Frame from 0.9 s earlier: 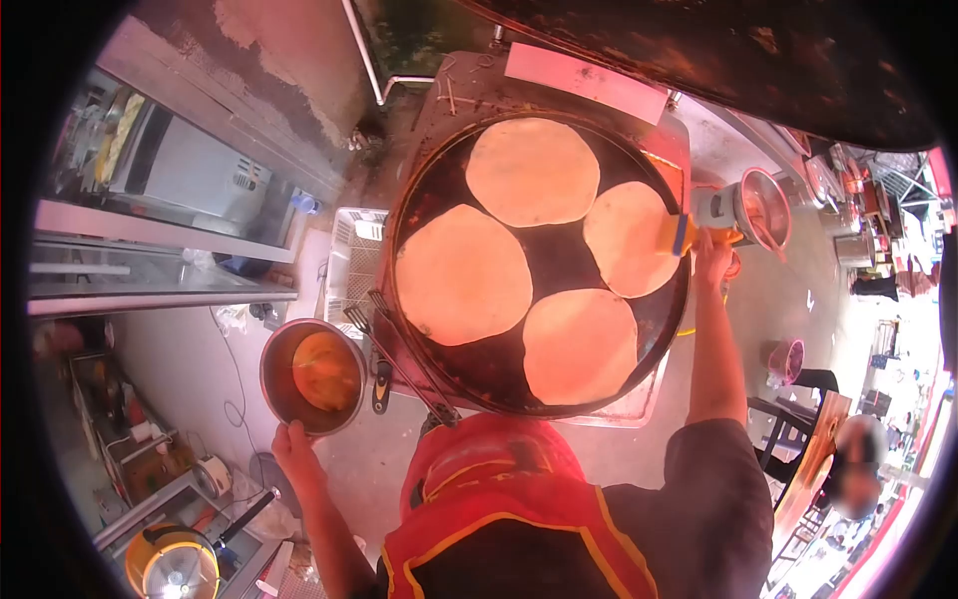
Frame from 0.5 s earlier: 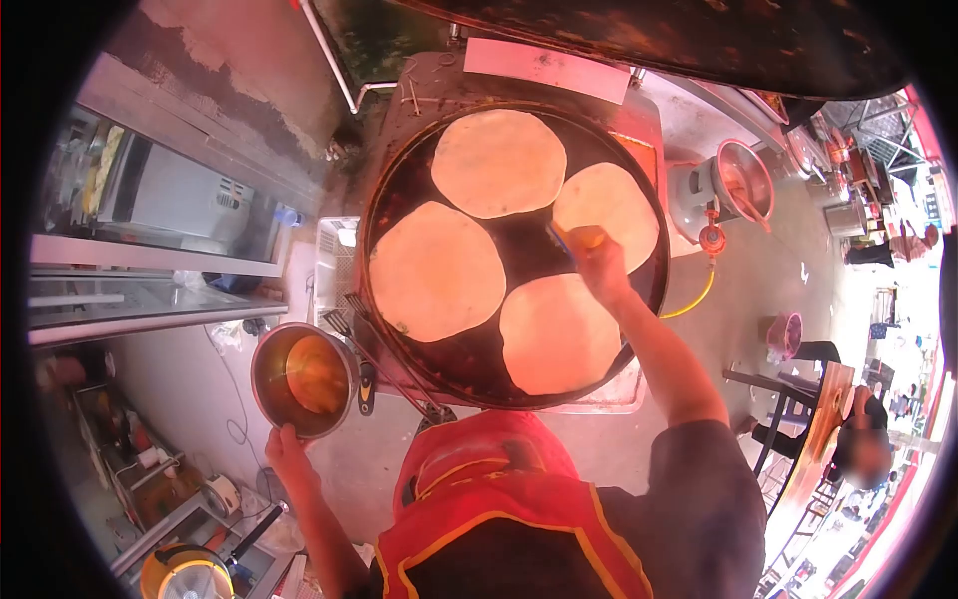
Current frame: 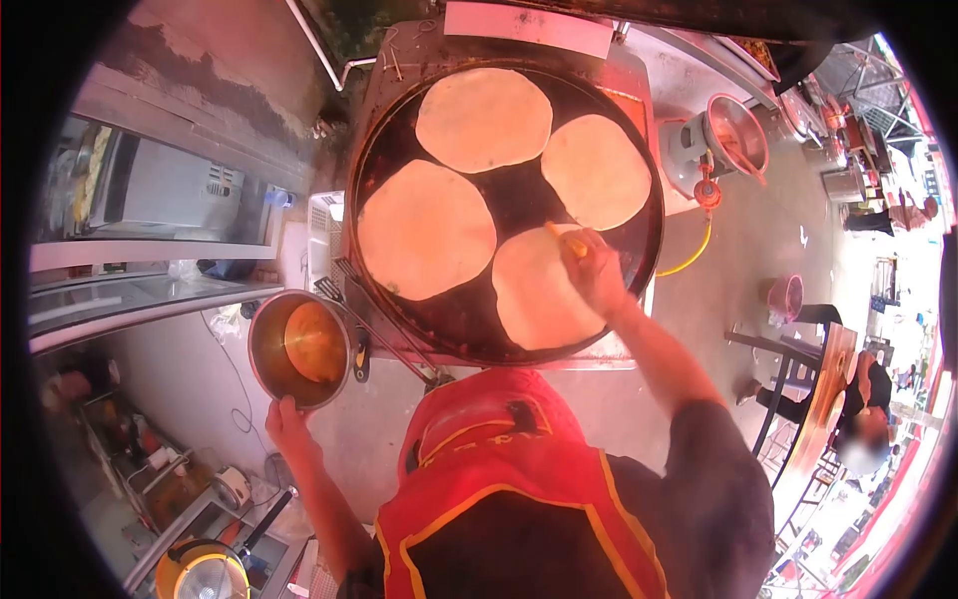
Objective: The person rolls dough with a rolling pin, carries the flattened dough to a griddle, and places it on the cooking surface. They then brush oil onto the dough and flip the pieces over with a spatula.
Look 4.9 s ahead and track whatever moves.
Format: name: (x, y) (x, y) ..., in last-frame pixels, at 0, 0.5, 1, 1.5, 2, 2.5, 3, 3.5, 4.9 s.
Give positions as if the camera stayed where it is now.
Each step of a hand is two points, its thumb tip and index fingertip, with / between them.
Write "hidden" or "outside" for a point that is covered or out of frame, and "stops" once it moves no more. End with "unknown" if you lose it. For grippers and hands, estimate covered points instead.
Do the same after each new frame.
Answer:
round metal oil pot: (299, 350) (295, 358) (282, 369) (281, 385) (281, 398) (286, 395) (289, 393) (288, 382) (280, 413)
orange and blue oil brush: (570, 243) (515, 307) (554, 312) (395, 261) (406, 304) (472, 122) (402, 99) (447, 149) (285, 390)
large dark griddle lid: (733, 15) (733, 15) (733, 15) (733, 15) (733, 15) (733, 15) (733, 15) (733, 15) outside
left hand: (286, 400)/(295, 395) (278, 402)/(288, 400) (267, 412)/(277, 408) (272, 430)/(281, 427) (278, 443)/(287, 441) (282, 441)/(293, 444) (284, 439)/(290, 431) (281, 428)/(288, 422) (281, 451)/(291, 448)
right hand: (570, 245)/(566, 236) (512, 304)/(512, 295) (551, 312)/(553, 304) (394, 262)/(404, 260) (418, 309)/(408, 299) (474, 105)/(473, 118) (399, 99)/(401, 99) (450, 146)/(445, 135) unknown

